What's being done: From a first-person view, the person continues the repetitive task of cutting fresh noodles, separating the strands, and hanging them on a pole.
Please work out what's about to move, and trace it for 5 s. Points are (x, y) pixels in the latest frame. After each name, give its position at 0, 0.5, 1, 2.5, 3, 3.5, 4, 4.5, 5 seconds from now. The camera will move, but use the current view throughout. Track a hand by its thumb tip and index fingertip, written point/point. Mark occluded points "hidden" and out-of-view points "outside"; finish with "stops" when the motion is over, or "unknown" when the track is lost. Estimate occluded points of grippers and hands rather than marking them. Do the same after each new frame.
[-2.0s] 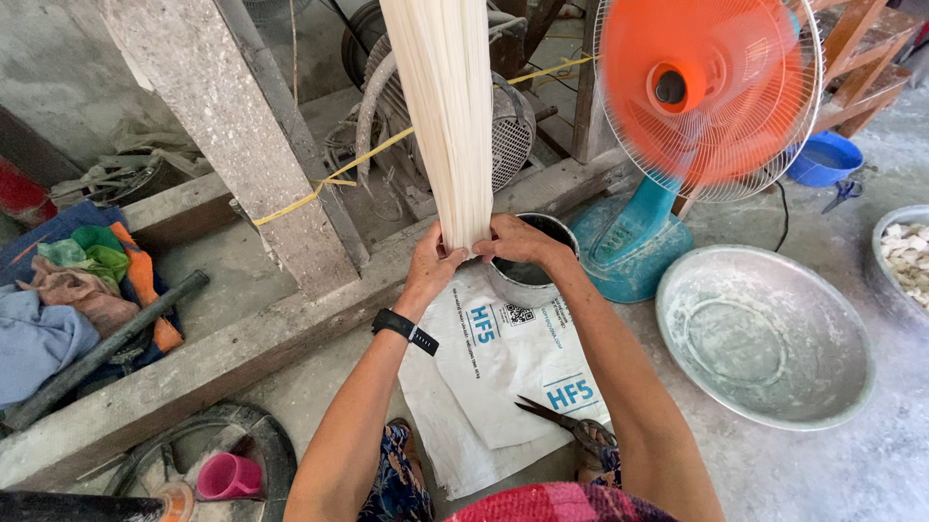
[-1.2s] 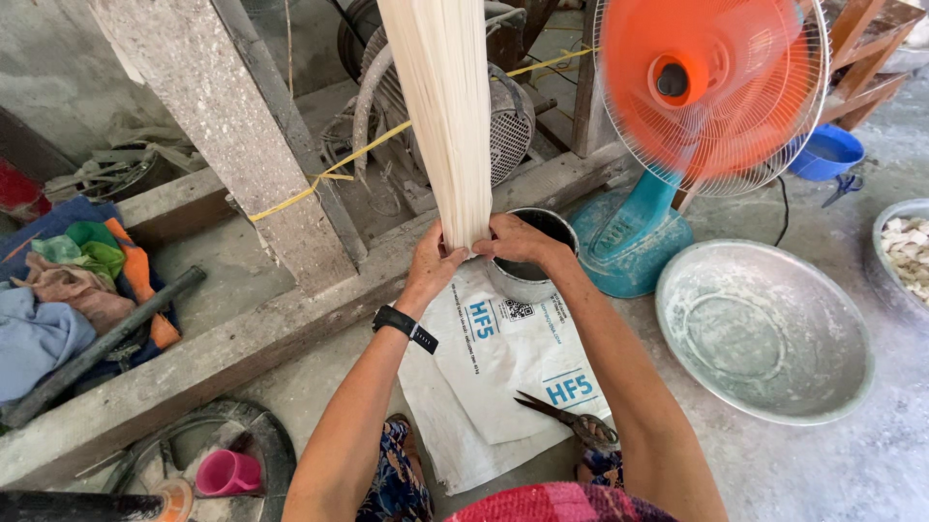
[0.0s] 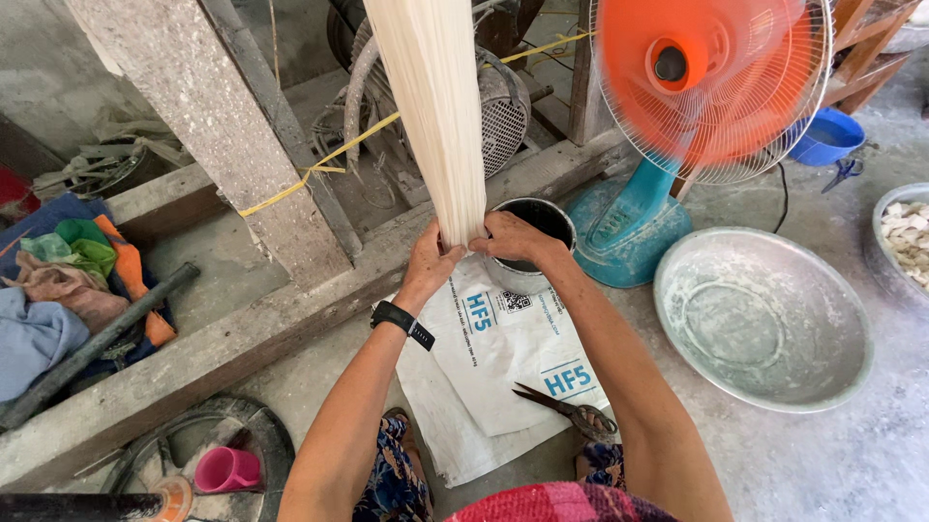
bundle of fresh white noodles: (441, 123) (444, 125) (446, 126) (446, 131) (450, 133) (452, 137) (455, 142) (457, 147) (459, 155)
left hand: (472, 244)/(453, 211) (472, 245)/(454, 212) (474, 250)/(458, 217) (476, 257)/(463, 226) (478, 259)/(464, 228) (480, 261)/(469, 233) (483, 262)/(469, 223) (484, 268)/(472, 231) (484, 271)/(472, 236)
right hand: (460, 254)/(474, 244) (461, 253)/(468, 243) (461, 255)/(478, 247) (460, 262)/(481, 257) (464, 264)/(482, 258) (467, 267)/(487, 264) (468, 269)/(492, 265) (473, 270)/(493, 265) (475, 273)/(493, 266)

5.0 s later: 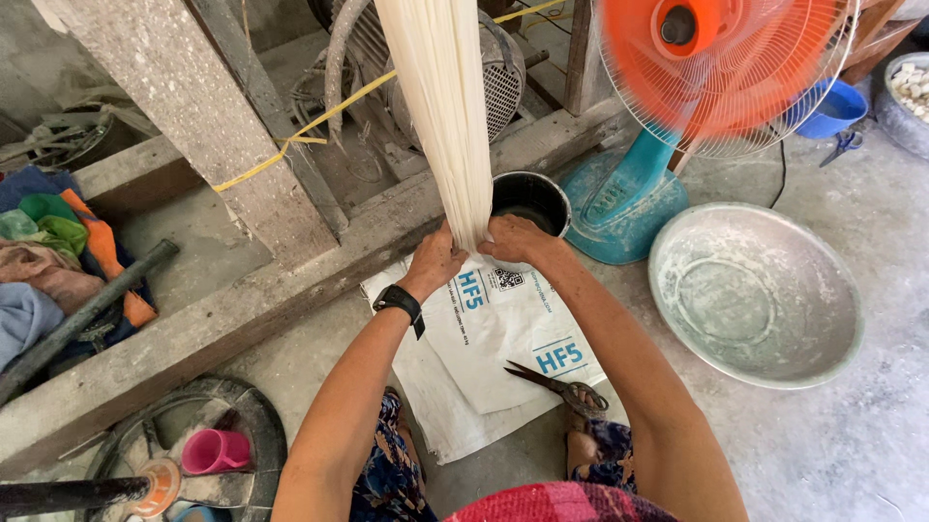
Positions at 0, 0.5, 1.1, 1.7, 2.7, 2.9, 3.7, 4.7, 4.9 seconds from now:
bundle of fresh white noodles: (450, 126) (456, 135) (456, 134) (458, 136) (461, 150) (463, 154) (469, 167) (465, 159) (459, 154)
left hand: (477, 252)/(464, 214) (478, 259)/(463, 223) (479, 259)/(470, 226) (475, 263)/(469, 232) (473, 271)/(466, 242) (474, 274)/(464, 241) (486, 279)/(471, 257) (485, 280)/(476, 257) (483, 278)/(470, 265)
right hand: (468, 254)/(486, 246) (465, 259)/(491, 250) (467, 265)/(493, 257) (470, 269)/(496, 261) (484, 272)/(501, 262) (484, 274)/(502, 262) (501, 284)/(505, 269) (494, 275)/(511, 268) (489, 282)/(502, 275)

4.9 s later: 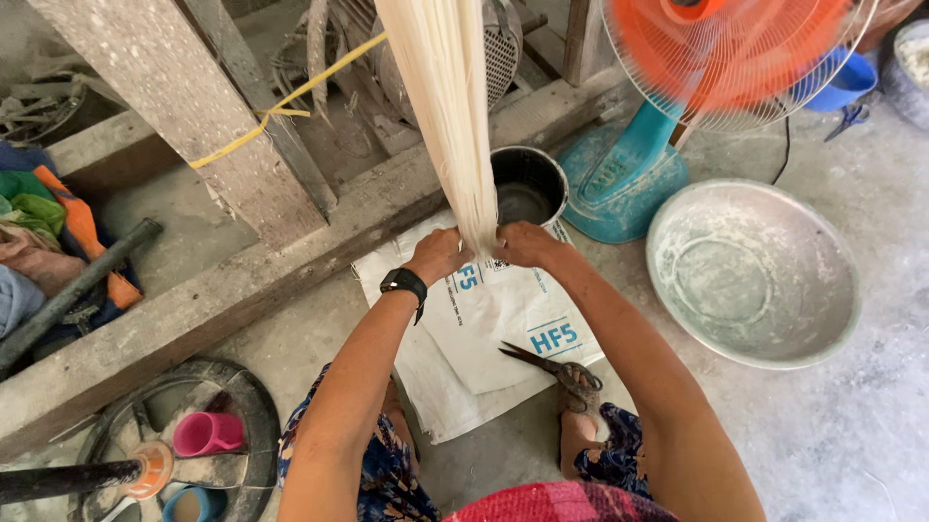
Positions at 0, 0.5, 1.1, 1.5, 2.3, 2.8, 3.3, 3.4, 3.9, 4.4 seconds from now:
large metal scissors: (556, 368) (556, 368) (550, 365) (551, 363) (592, 252) (518, 183) (526, 193) (512, 191) (478, 192) (480, 201)
bundle of fresh white noodles: (451, 128) (423, 94) (424, 83) (446, 116) (423, 201) (429, 204) (427, 216) (429, 218) (420, 237) (424, 261)
left hand: (476, 258)/(463, 245) (411, 149)/(417, 134) (375, 54)/(435, 68) (389, 74)/(458, 61) (471, 178)/(459, 166) (470, 192)/(461, 168) (465, 200)/(461, 180) (469, 204)/(466, 179) (463, 218)/(457, 201) (470, 241)/(464, 232)
right hand: (483, 262)/(497, 254) (484, 275)/(489, 269) (562, 385)/(563, 375) (570, 399)/(566, 371) (612, 313)/(621, 266) (557, 263)/(566, 181) (571, 280)/(579, 197) (560, 275)/(568, 189) (524, 255)/(538, 181) (514, 236)/(541, 196)

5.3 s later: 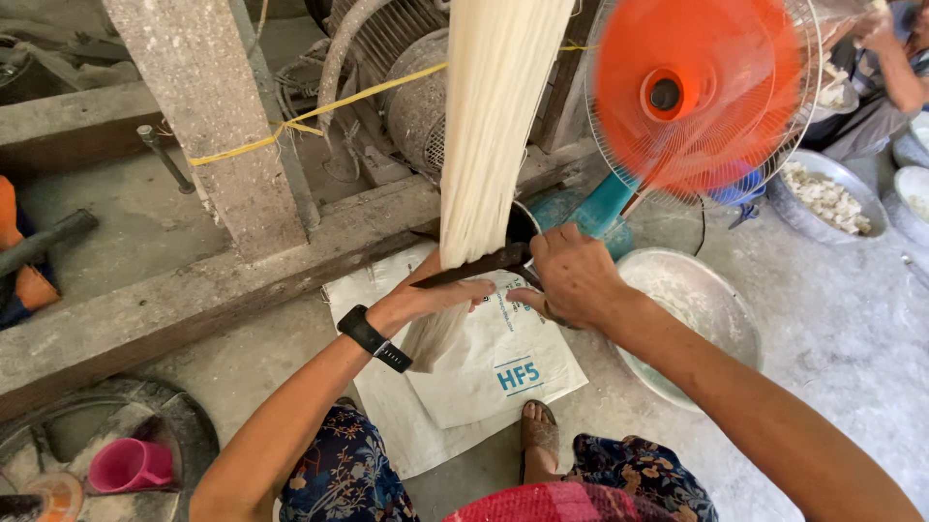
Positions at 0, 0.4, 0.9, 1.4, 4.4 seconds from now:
large metal scissors: (501, 260) (504, 258) (520, 405) (523, 412) (523, 412)
bundle of fresh white noodles: (443, 319) (446, 315) (462, 315) (565, 321) hidden
left hand: (495, 294)/(487, 309) (486, 301)/(476, 311) (496, 323)/(490, 322) (593, 333)/(589, 326) unknown
right hand: (510, 300)/(545, 263) (548, 293)/(564, 275) (548, 485)/(555, 463) (547, 376)/(561, 315) (800, 450)/(807, 420)

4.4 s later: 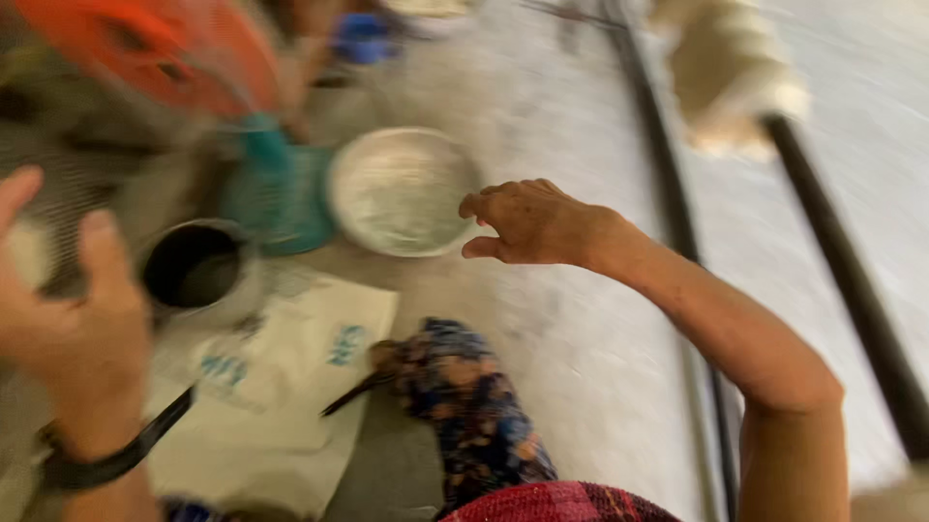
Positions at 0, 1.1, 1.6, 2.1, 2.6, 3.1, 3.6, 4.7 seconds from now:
right hand: (475, 258)/(477, 227) (68, 296)/(54, 266) (72, 308)/(73, 292) (82, 293)/(81, 288) (78, 293)/(82, 285) (77, 298)/(82, 287) (83, 301)/(103, 291) (103, 296)/(128, 280)

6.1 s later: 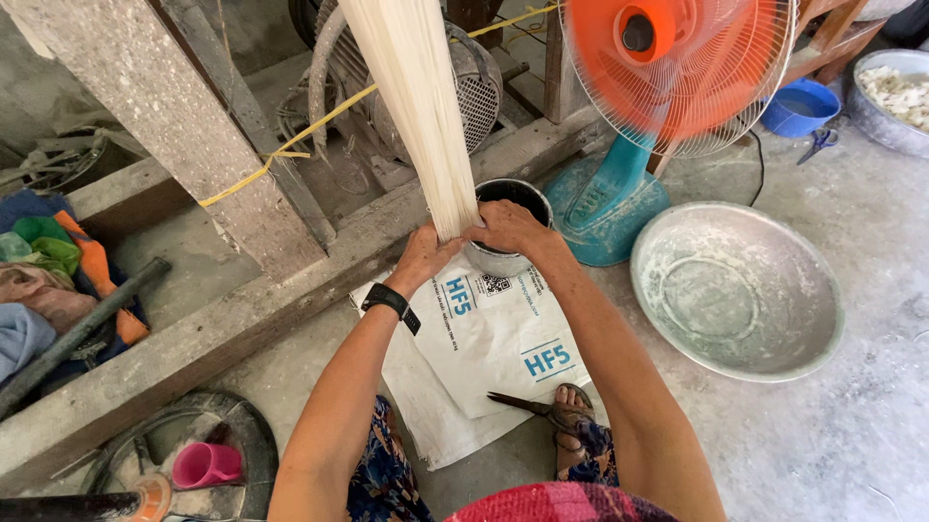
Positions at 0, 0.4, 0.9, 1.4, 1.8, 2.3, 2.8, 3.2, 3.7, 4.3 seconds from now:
bundle of fresh white noodles: (422, 120) (421, 126) (424, 131) (426, 134) (424, 133) (423, 136) (433, 150) (440, 170) (436, 159) (424, 138)
left hand: (472, 241)/(460, 223) (479, 244)/(466, 226) (482, 249)/(470, 230) (483, 250)/(473, 227) (480, 254)/(474, 230) (475, 259)/(465, 238) (484, 264)/(473, 245) (486, 275)/(474, 266) (496, 264)/(485, 257) (469, 266)/(458, 245)
right hand: (451, 241)/(471, 231) (457, 241)/(474, 232) (474, 248)/(486, 240) (470, 252)/(481, 234) (462, 250)/(478, 233) (453, 251)/(483, 250) (462, 256)/(492, 253) (489, 258)/(511, 260) (473, 254)/(496, 252) (445, 264)/(466, 257)

